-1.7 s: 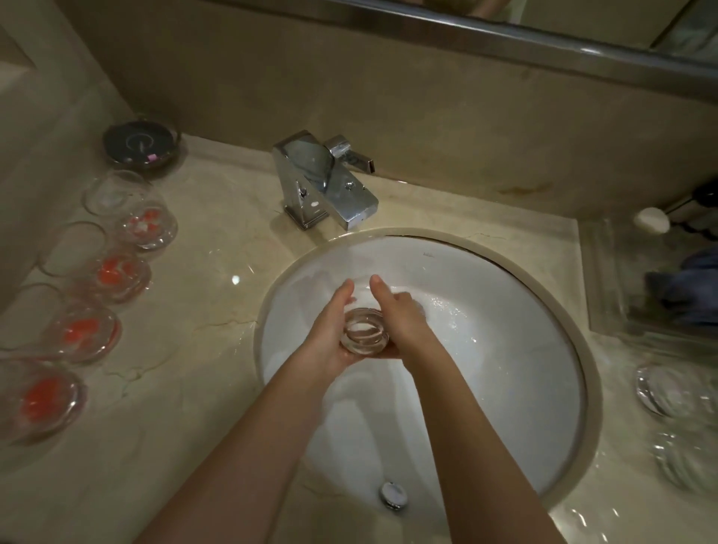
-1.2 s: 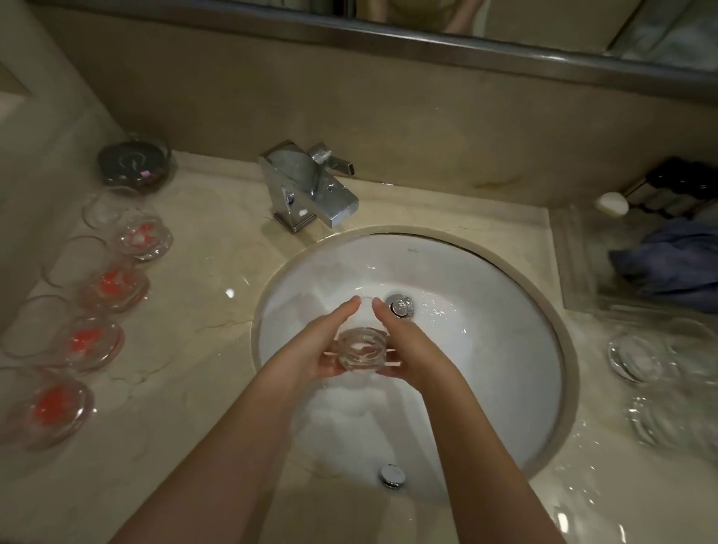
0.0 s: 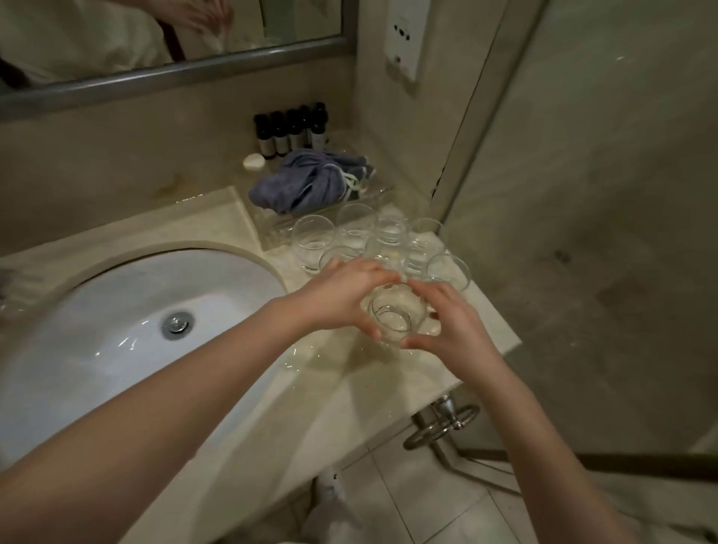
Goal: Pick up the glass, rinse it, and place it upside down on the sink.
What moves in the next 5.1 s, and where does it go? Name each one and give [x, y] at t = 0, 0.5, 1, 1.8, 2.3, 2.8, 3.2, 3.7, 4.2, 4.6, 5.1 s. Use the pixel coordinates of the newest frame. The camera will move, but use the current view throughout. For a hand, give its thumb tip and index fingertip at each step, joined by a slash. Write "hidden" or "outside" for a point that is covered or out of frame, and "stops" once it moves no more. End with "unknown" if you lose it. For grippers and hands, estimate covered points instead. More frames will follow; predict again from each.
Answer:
clear drinking glass: [396, 312] [406, 297] [403, 298] hidden hidden hidden hidden hidden hidden hidden hidden
clear drinking glass: outside outside outside outside outside outside outside outside outside [16, 365] [31, 339]
left hand: [387, 336]/[404, 274] [399, 323]/[406, 267] [393, 321]/[402, 267] [37, 398]/[42, 334] outside outside outside outside outside outside/[4, 335] [10, 327]/[15, 309]
right hand: [396, 344]/[404, 278] [408, 319]/[412, 263] [407, 319]/[406, 263] [100, 339]/[63, 299] outside outside outside outside outside outside outside

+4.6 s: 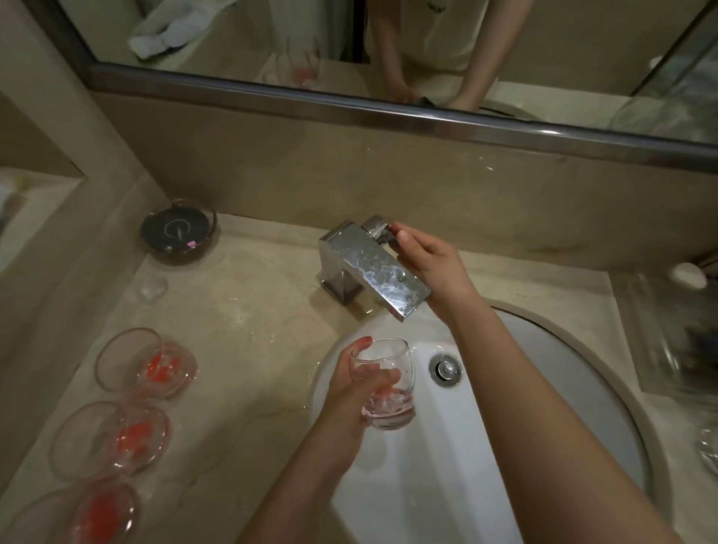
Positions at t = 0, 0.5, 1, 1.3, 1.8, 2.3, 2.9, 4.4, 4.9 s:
clear drinking glass: [384, 384] [402, 364] [400, 353] [410, 363] [412, 352] [405, 344] [406, 340] [405, 346] [400, 352]
left hand: [398, 379]/[379, 340] [413, 356]/[398, 320] [411, 334]/[394, 309] [412, 339]/[405, 337] [417, 329]/[432, 344] [415, 330]/[419, 332] [432, 360]/[435, 345] [430, 338]/[400, 312] [407, 323]/[391, 313]
right hand: [397, 237]/[390, 227] [405, 228]/[391, 225] [427, 304]/[396, 321] [430, 330]/[392, 352] [428, 324]/[410, 339] [414, 335]/[406, 324] [427, 314]/[396, 334] [427, 331]/[400, 338] [427, 321]/[393, 343]

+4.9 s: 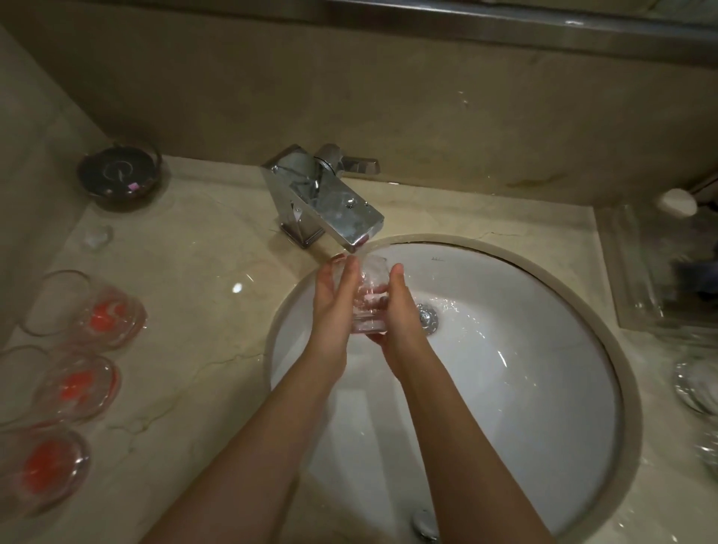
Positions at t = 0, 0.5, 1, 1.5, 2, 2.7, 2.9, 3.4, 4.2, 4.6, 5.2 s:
clear drinking glass: [366, 296] [366, 299] [365, 295] [359, 291] [358, 295] [363, 305] [361, 302] [354, 294] [369, 312] [386, 366] [472, 412]
left hand: [364, 259]/[354, 255] [357, 266]/[354, 254] [356, 265]/[349, 249] [355, 265]/[342, 247] [350, 268]/[340, 254] [380, 297]/[357, 279] [385, 305]/[353, 270] [381, 299]/[345, 255] [380, 296]/[365, 282] [393, 312]/[397, 349] [511, 410]/[480, 354]
right hand: [393, 261]/[357, 287] [379, 269]/[380, 284] [374, 268]/[372, 286] [367, 262]/[362, 287] [371, 273]/[344, 294] [392, 285]/[376, 294] [390, 284]/[385, 279] [358, 153]/[373, 140] [379, 278]/[374, 281] [386, 311]/[391, 342] [487, 390]/[485, 371]

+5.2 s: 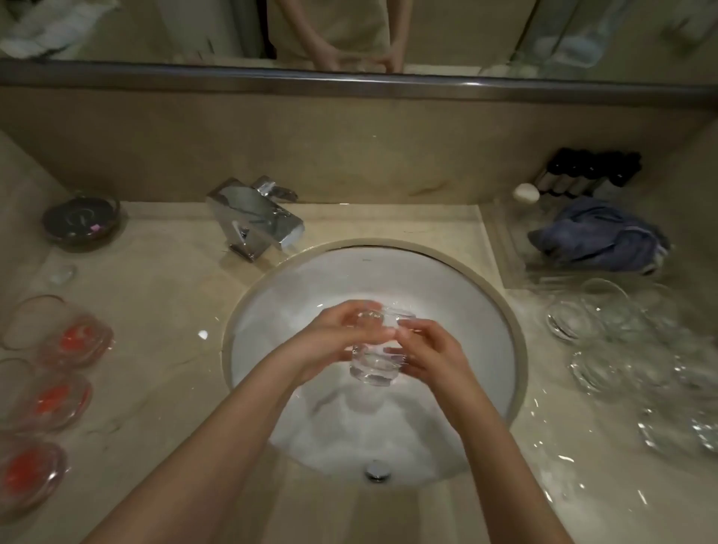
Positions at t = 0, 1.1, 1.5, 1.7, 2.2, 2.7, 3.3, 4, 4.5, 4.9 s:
clear drinking glass: [378, 347] [637, 423] [628, 418] [628, 417] [603, 421] stops
clear drinking glass: [58, 333] [58, 333] [58, 333] [58, 333] [58, 333] [58, 333] [77, 322] [128, 303] [259, 303] [288, 303]
left hand: [403, 338]/[390, 313] [658, 475]/[662, 390] [658, 467]/[652, 381] [653, 463]/[645, 384] [546, 404]/[546, 342] [145, 337]/[145, 282] [73, 343]/[59, 295] [120, 320]/[122, 263] [252, 306]/[263, 257] [290, 294]/[292, 261]
right hand: [389, 331]/[395, 325] [654, 464]/[673, 390] [645, 456]/[654, 382] [645, 455]/[652, 380] [600, 410]/[602, 338] [216, 328]/[206, 275] [64, 334]/[51, 283] [117, 313]/[135, 263] [259, 292]/[277, 267] [301, 285]/[305, 274]

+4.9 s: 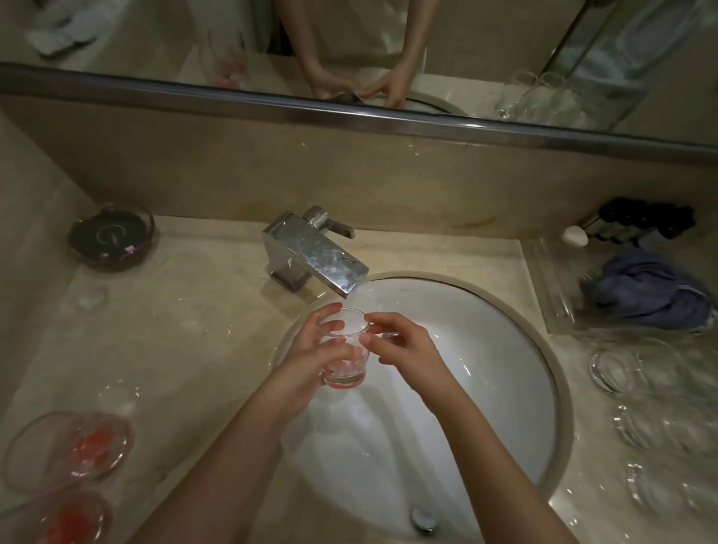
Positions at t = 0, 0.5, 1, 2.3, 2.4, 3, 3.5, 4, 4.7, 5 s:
clear drinking glass: [343, 349] [352, 337] [350, 331] [362, 332] [369, 331] [365, 319] [360, 324] [363, 318] [362, 326] [362, 325]
left hand: [360, 353]/[349, 304] [369, 343]/[351, 297] [365, 336]/[347, 295] [365, 338]/[360, 317] [372, 325]/[373, 323] [356, 307]/[368, 304] [359, 313]/[364, 314] [360, 308]/[366, 308] stops
right hand: [361, 334]/[362, 319] [347, 228]/[346, 218] [351, 225]/[343, 220] [369, 299]/[360, 317] [365, 303]/[367, 314] [365, 301]/[362, 297] [350, 216]/[346, 212] [353, 212]/[342, 211] [359, 296]/[349, 310] [365, 300]/[356, 309]

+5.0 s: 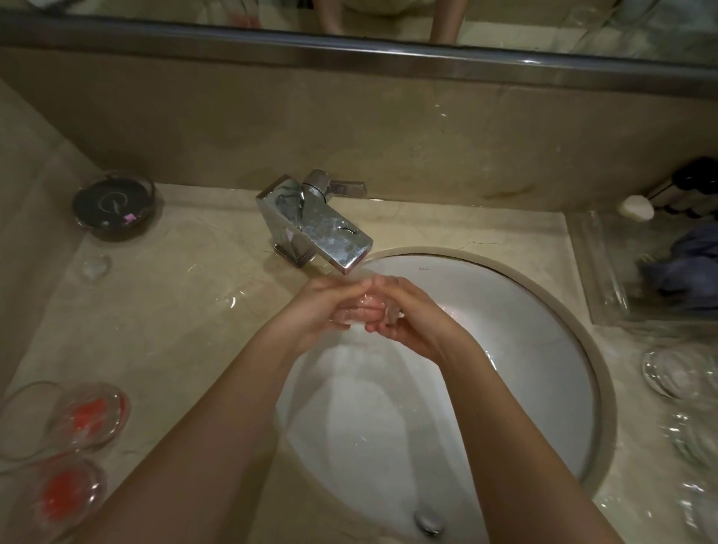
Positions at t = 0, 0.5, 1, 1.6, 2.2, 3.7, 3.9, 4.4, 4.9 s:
clear drinking glass: [366, 305] [364, 298] [369, 296] [370, 305] [377, 311] [358, 313] [360, 310] [354, 312] [355, 326]
left hand: [370, 282]/[376, 291] [367, 284]/[377, 286] [372, 285]/[380, 284] [373, 294]/[383, 291] [377, 294]/[371, 293] [347, 282]/[350, 279] [344, 281]/[359, 285] [360, 296]/[355, 297] [367, 312]/[353, 297]
right hand: [373, 278]/[365, 287] [380, 276]/[366, 290] [378, 282]/[369, 301] [378, 293]/[370, 291] [388, 299]/[384, 300] [363, 284]/[341, 303] [379, 285]/[344, 299] [377, 286]/[365, 301] [350, 182]/[365, 171]

